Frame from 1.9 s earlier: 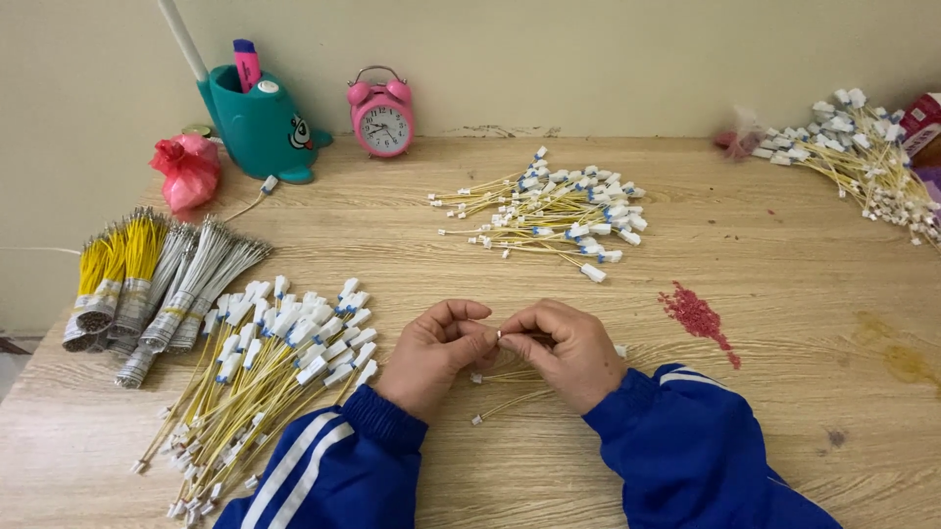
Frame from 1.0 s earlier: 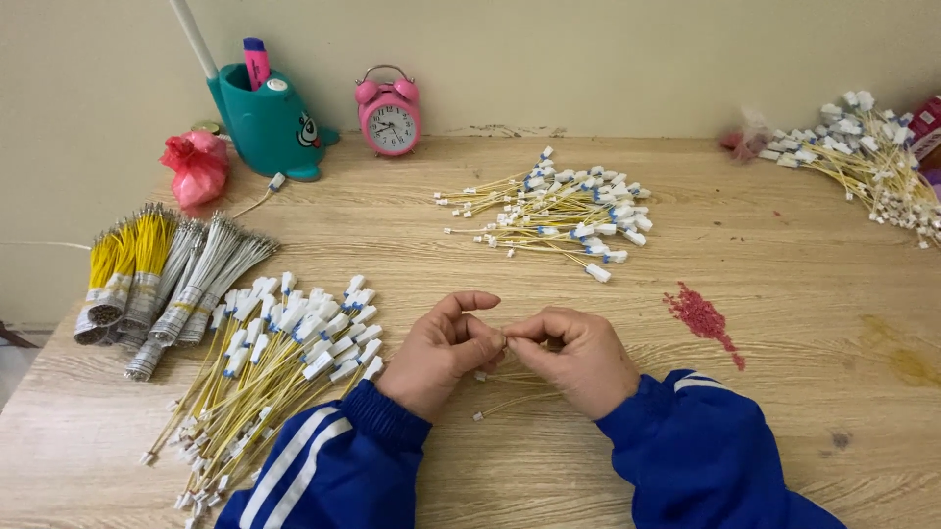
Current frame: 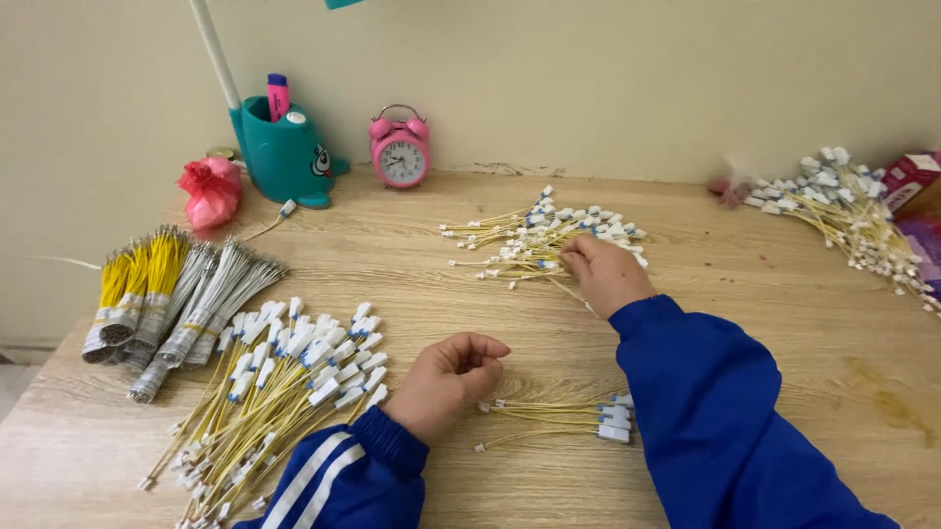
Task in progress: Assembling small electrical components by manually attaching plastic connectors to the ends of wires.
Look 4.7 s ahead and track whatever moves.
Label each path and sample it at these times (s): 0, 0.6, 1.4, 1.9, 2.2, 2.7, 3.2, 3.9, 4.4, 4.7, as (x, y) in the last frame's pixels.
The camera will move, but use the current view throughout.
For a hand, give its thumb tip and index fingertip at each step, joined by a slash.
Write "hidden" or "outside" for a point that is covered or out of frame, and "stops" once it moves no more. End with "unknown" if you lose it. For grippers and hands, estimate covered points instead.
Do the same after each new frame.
yellow wire with white connectors: (560, 256) (532, 323) (536, 343) (538, 342) (539, 340) (539, 343) (541, 344) (542, 344) (543, 349) (529, 347)
left hand: (500, 369)/(504, 356) (477, 335)/(480, 328) (485, 344)/(490, 335) stops
right hand: (571, 255)/(567, 264) (534, 320)/(531, 322) (581, 246)/(577, 239) (685, 317)/(678, 312) (681, 343)/(661, 335) (651, 336)/(651, 334) (632, 339)/(637, 346) (631, 337)/(637, 344) (572, 349)/(563, 345) (526, 344)/(522, 337)

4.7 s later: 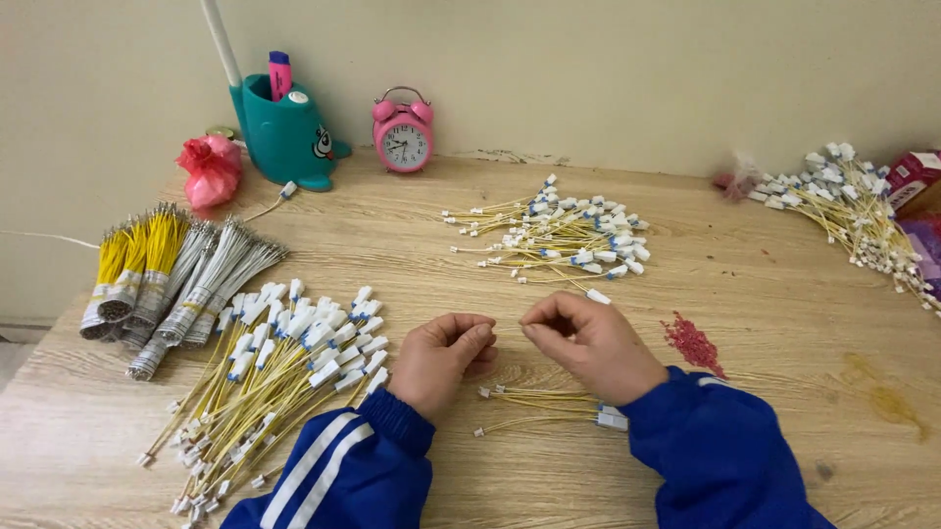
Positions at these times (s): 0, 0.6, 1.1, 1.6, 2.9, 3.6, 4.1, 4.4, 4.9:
yellow wire with white connectors: (529, 334) (540, 336) (538, 342) (541, 343) (546, 348) (549, 381) hidden hidden hidden
yellow wire with white connectors: hidden hidden hidden hidden hidden (553, 268) (550, 309) (526, 340) (541, 336)
left hand: (487, 328)/(491, 325) (490, 329)/(484, 313) (496, 333)/(488, 314) (496, 336)/(489, 314) (502, 342)/(498, 314) (502, 347)/(512, 348) (496, 326)/(500, 329) (498, 341)/(503, 331) (485, 331)/(487, 320)
right hand: (528, 329)/(524, 323) (512, 334)/(500, 316) (506, 338)/(495, 323) (508, 341)/(503, 329) (511, 348)/(506, 340) (549, 279)/(556, 280) (546, 314)/(555, 315) (528, 337)/(537, 338) (676, 339)/(657, 314)

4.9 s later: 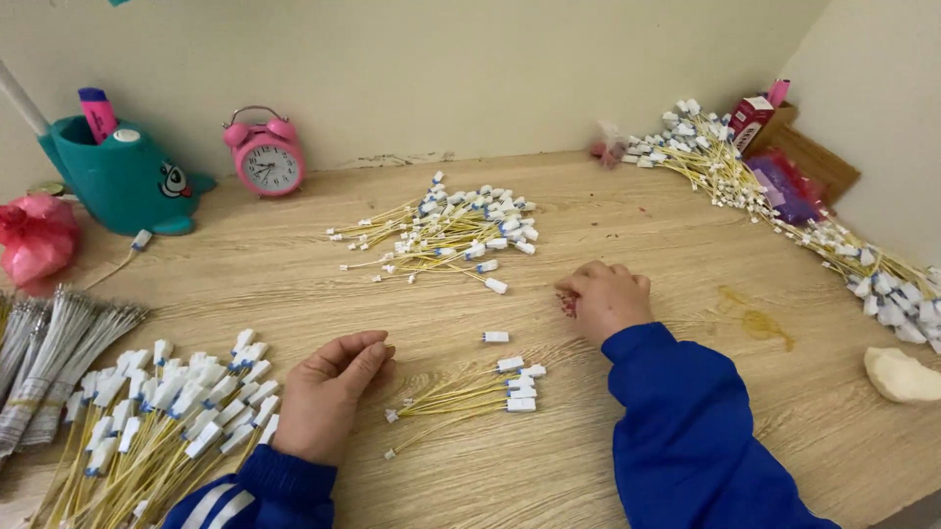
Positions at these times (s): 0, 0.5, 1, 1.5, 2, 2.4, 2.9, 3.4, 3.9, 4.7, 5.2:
left hand: (381, 349)/(384, 338) (385, 351)/(389, 340) (388, 352)/(392, 341) (388, 355)/(390, 342) (400, 353)/(400, 340) (404, 345)/(404, 340) (395, 349)/(401, 347) (398, 356)/(402, 350) (390, 348)/(389, 330) (397, 351)/(394, 333) (405, 354)/(402, 333)
right hand: (575, 310)/(556, 290) (562, 295)/(547, 294) (560, 293)/(555, 299) (543, 301)/(549, 305) (427, 319)/(427, 330) (398, 331)/(399, 339) (396, 336)/(391, 345) (399, 351)/(395, 344) (405, 353)/(403, 348) (404, 359)/(397, 350) (412, 361)/(409, 353)

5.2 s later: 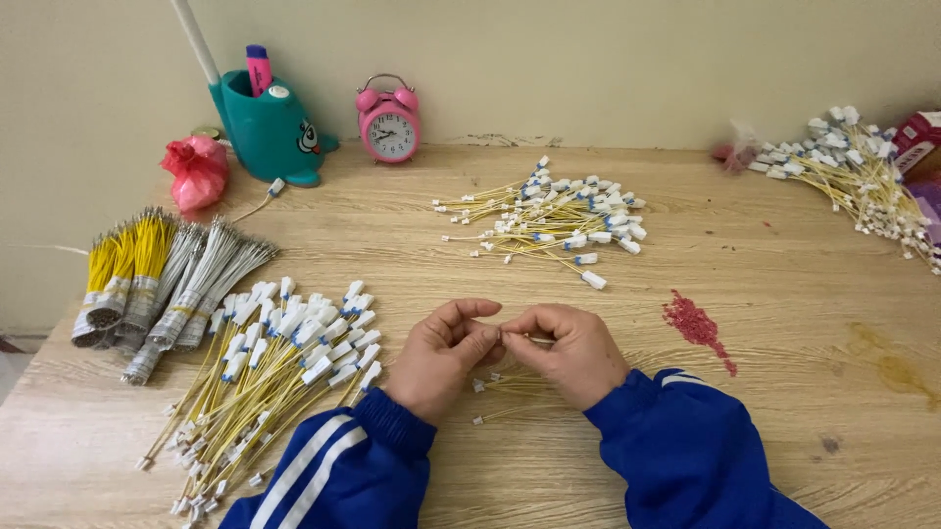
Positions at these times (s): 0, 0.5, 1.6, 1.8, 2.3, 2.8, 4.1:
yellow wire with white connectors: (543, 339) (550, 365) (550, 365) hidden hidden hidden hidden
yellow wire with white connectors: hidden (549, 250) (545, 304) (547, 311) (549, 311) (546, 323) (544, 333)
left hand: (498, 330)/(497, 309) (497, 332)/(500, 320) (483, 314)/(479, 295) (485, 316)/(487, 306) (487, 321)/(489, 311) (485, 327)/(486, 320) (481, 327)/(481, 318)
right hand: (506, 338)/(504, 329) (550, 257)/(550, 253) (559, 304)/(567, 306) (557, 308)/(563, 314) (562, 308)/(566, 313) (561, 319)/(564, 329) (649, 304)/(654, 311)

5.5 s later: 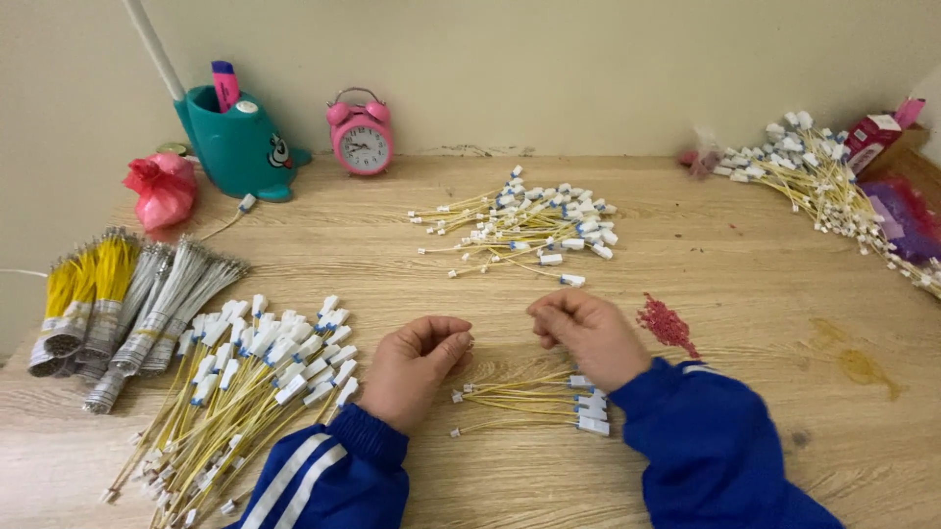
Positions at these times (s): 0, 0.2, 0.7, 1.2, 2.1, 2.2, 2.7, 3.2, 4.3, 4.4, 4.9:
yellow wire with white connectors: (525, 348) (524, 346) (517, 348) (520, 352) (516, 340) stops
left hand: (471, 337)/(471, 329) (474, 336)/(472, 327) (475, 334)/(477, 328) (478, 343)/(480, 340) (470, 338)/(471, 333) (463, 331)/(465, 325) (461, 330)/(455, 314) stops
right hand: (538, 309)/(532, 312) (477, 317)/(478, 320) (463, 321)/(461, 320) (466, 332)/(468, 326) (475, 325)/(465, 323) (474, 328)/(468, 322) (472, 333)/(468, 330) (475, 334)/(472, 326) (477, 335)/(472, 329) (474, 337)/(472, 331) (474, 342)/(471, 337)

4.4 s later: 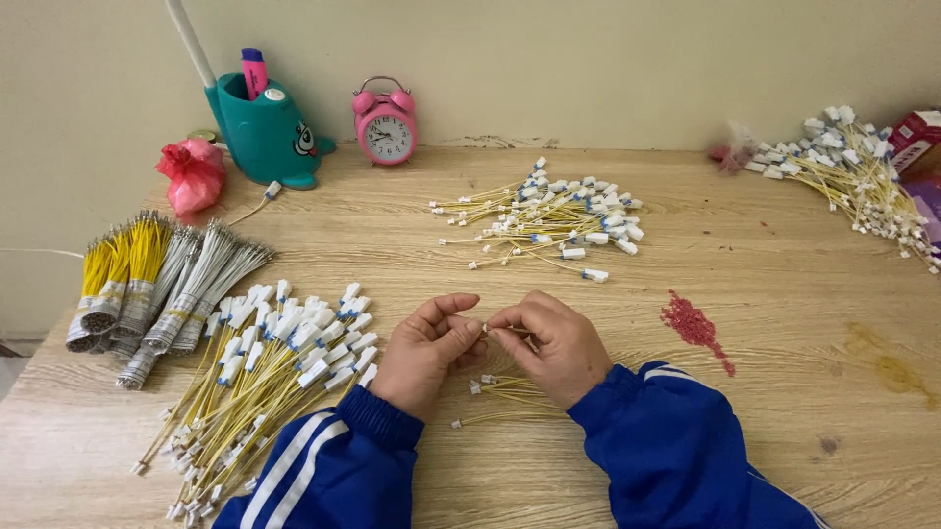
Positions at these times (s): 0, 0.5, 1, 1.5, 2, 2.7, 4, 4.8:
yellow wire with white connectors: (526, 332) (530, 336) (535, 336) (540, 342) (533, 366) (533, 366) (533, 366) hidden
yellow wire with white connectors: hidden hidden hidden hidden (536, 244) (531, 315) (534, 317) (533, 342)
left hand: (479, 323)/(476, 302) (483, 328)/(479, 307) (490, 329)/(482, 303) (492, 343)/(493, 318) (479, 328)/(487, 311) (476, 323)/(481, 310) (475, 328)/(484, 316) (484, 327)/(492, 312)
right hand: (493, 328)/(492, 323) (494, 334)/(490, 329) (501, 339)/(499, 326) (534, 281)/(539, 272) (537, 251)/(540, 254) (647, 275)/(637, 263) (642, 304)/(643, 298) (550, 323)/(555, 310)

